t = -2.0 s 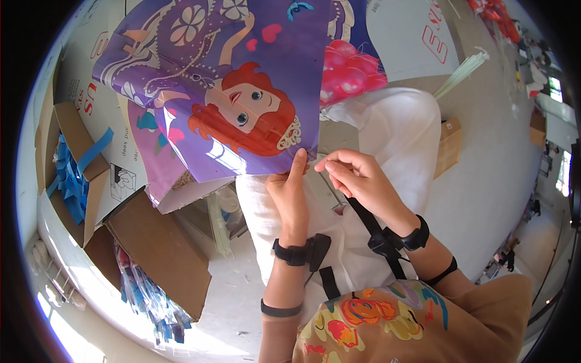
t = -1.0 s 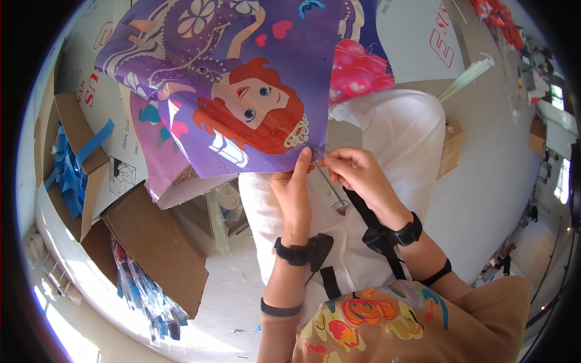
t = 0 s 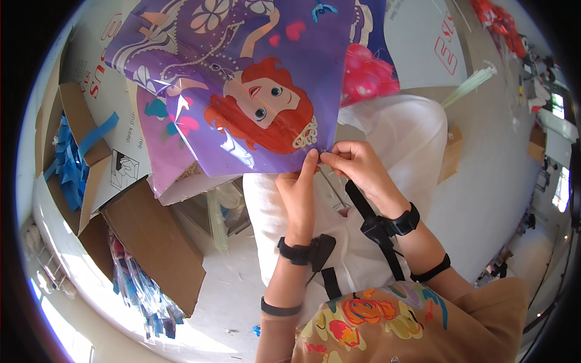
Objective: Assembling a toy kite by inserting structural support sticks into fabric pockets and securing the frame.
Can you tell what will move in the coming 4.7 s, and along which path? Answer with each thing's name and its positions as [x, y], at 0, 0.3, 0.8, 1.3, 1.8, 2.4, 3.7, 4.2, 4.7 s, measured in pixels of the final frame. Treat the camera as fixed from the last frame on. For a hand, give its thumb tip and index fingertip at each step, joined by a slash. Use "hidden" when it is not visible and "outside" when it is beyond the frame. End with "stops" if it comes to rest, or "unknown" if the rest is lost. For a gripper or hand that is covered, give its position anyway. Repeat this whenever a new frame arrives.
purple princess kite: [243, 77] [239, 66] [287, 213] [256, 186] [248, 11] [242, 17] [256, 11] stops
left hand: [313, 151]/[315, 154] [294, 163]/[297, 156] outside/[263, 345] unknown
right hand: [324, 156]/[328, 165] [324, 165]/[321, 165] [418, 197]/[393, 195] [540, 228]/[509, 241] [347, 19]/[355, 3] [345, 19]/[349, 5] [352, 6]/outside [329, 5]/outside [297, 24]/[298, 22]

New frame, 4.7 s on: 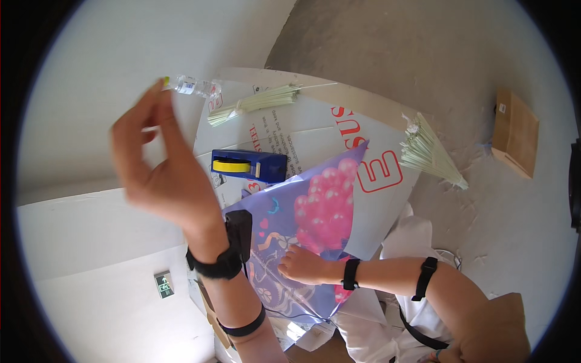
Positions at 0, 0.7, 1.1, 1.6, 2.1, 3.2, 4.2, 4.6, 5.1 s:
thin white support stick: [254, 90] [339, 76] [97, 272] outside outside outside [429, 358] [414, 362] outside
thin white support stick: hidden [382, 83] [107, 277] outside outside outside [431, 357] [416, 361] outside
left hand: [169, 100]/[168, 93] [351, 86]/[357, 79] unknown
right hand: [291, 271]/[290, 269] [288, 274]/[277, 268] [297, 268]/[291, 266] outside outside outside outside/[444, 362] outside outside

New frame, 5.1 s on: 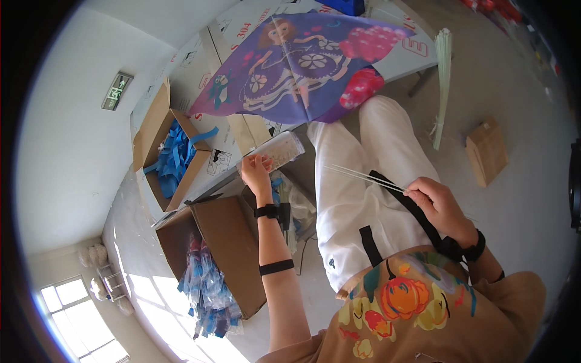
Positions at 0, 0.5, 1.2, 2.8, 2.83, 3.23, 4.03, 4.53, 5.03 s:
thin white support stick: [386, 186] [388, 189] [395, 211] [392, 215] [392, 215] [392, 213] [391, 212] [395, 209] [399, 211]
thin white support stick: [389, 183] [393, 186] [399, 204] [396, 210] [396, 210] [396, 208] [400, 208] [399, 203] [399, 208]
small beige stick connector: [257, 159] [286, 163] [324, 196] [329, 203] [329, 204] [327, 203] [327, 204] [326, 205] [342, 215]
left hand: [258, 154]/[260, 155] [281, 165]/[288, 161] [318, 202]/[324, 201] [321, 208]/[323, 200] [321, 208]/[322, 200] [320, 209]/[321, 202] [328, 210]/[323, 206] [327, 210]/[322, 205] [338, 218]/[337, 212]
right hand: [410, 194]/[411, 193] [414, 198]/[415, 198] [421, 217]/[420, 218] [419, 221]/[418, 223] [419, 221]/[418, 223] [419, 221]/[419, 221] [423, 218]/[425, 216] [424, 211]/[426, 209] [423, 212]/[425, 209]

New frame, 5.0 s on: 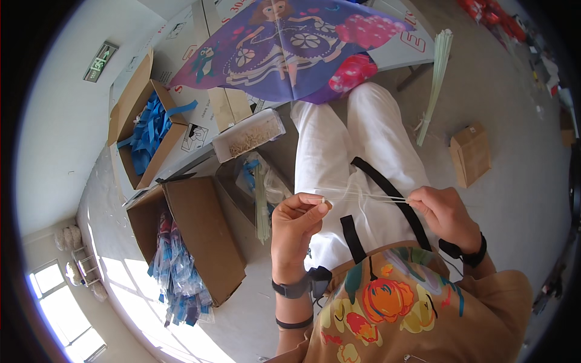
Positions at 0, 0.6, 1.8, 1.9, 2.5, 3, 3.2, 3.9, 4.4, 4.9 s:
purple princess kite: [283, 46] [283, 46] [283, 46] [283, 46] [283, 46] [283, 46] [283, 46] [283, 46] [283, 55] [302, 33]
thin white support stick: [386, 201] [349, 201] [345, 216] [346, 215] [350, 216] [353, 215] [353, 213] [378, 57] [357, 7] [341, 14]
thin white support stick: [386, 197] [341, 195] [347, 203] [347, 203] [350, 205] [352, 205] [352, 205] [370, 67] [353, 16] [372, 25]
small beige stick connector: [324, 200] [309, 201] [314, 219] [314, 218] [318, 219] [320, 219] [320, 218] [357, 48] [339, 2] [321, 9]
small beige stick connector: hidden hidden [277, 205] [278, 205] [281, 207] [284, 209] [283, 213] [360, 46] hidden hidden
left hand: [320, 203]/[318, 197] [295, 204]/[296, 199] [279, 209]/[279, 200] [280, 209]/[280, 200] unknown
right hand: [411, 203]/[414, 200] [374, 204]/[375, 200] [377, 210]/[375, 207] [377, 209]/[375, 207] [380, 211]/[379, 209] [386, 214]/[387, 210] [386, 212]/[387, 208] [402, 65]/[402, 65] [368, 13]/[366, 10] [351, 21]/[351, 17]

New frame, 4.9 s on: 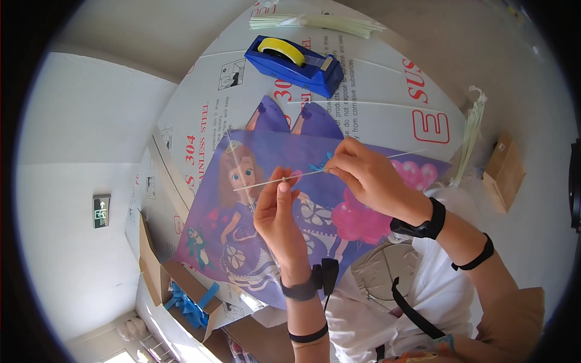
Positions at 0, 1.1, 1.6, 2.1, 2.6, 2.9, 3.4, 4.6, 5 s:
thin white support stick: [318, 172] [335, 160] [338, 161] [345, 160] stops
small beige stick connector: [284, 180] [318, 160] [321, 160] [322, 160] [335, 159] stops
left hand: [280, 184]/[278, 172] [277, 179]/[258, 168] [282, 175]/[273, 158] stops
right hand: [337, 172]/[334, 168] [328, 165]/[325, 158] [328, 166]/[327, 155] [326, 164]/[326, 157] [340, 161]/[341, 156] [345, 160]/[345, 155] stops

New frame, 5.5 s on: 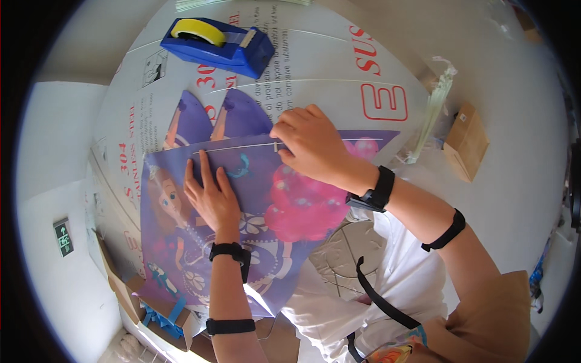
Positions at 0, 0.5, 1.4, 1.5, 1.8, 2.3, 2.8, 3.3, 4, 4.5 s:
thin white support stick: [290, 142] [283, 144] [286, 141] [285, 142] [285, 142] [284, 142] [284, 142] [286, 141] [261, 166] [261, 166]
right hand: [287, 144]/[285, 139] [295, 140]/[289, 136] [286, 146]/[287, 138] [287, 146]/[287, 139] [288, 147]/[290, 138] [287, 148]/[288, 140] [287, 146]/[285, 135] [287, 146]/[284, 131] [248, 56]/[254, 40] [238, 34]/[245, 37]

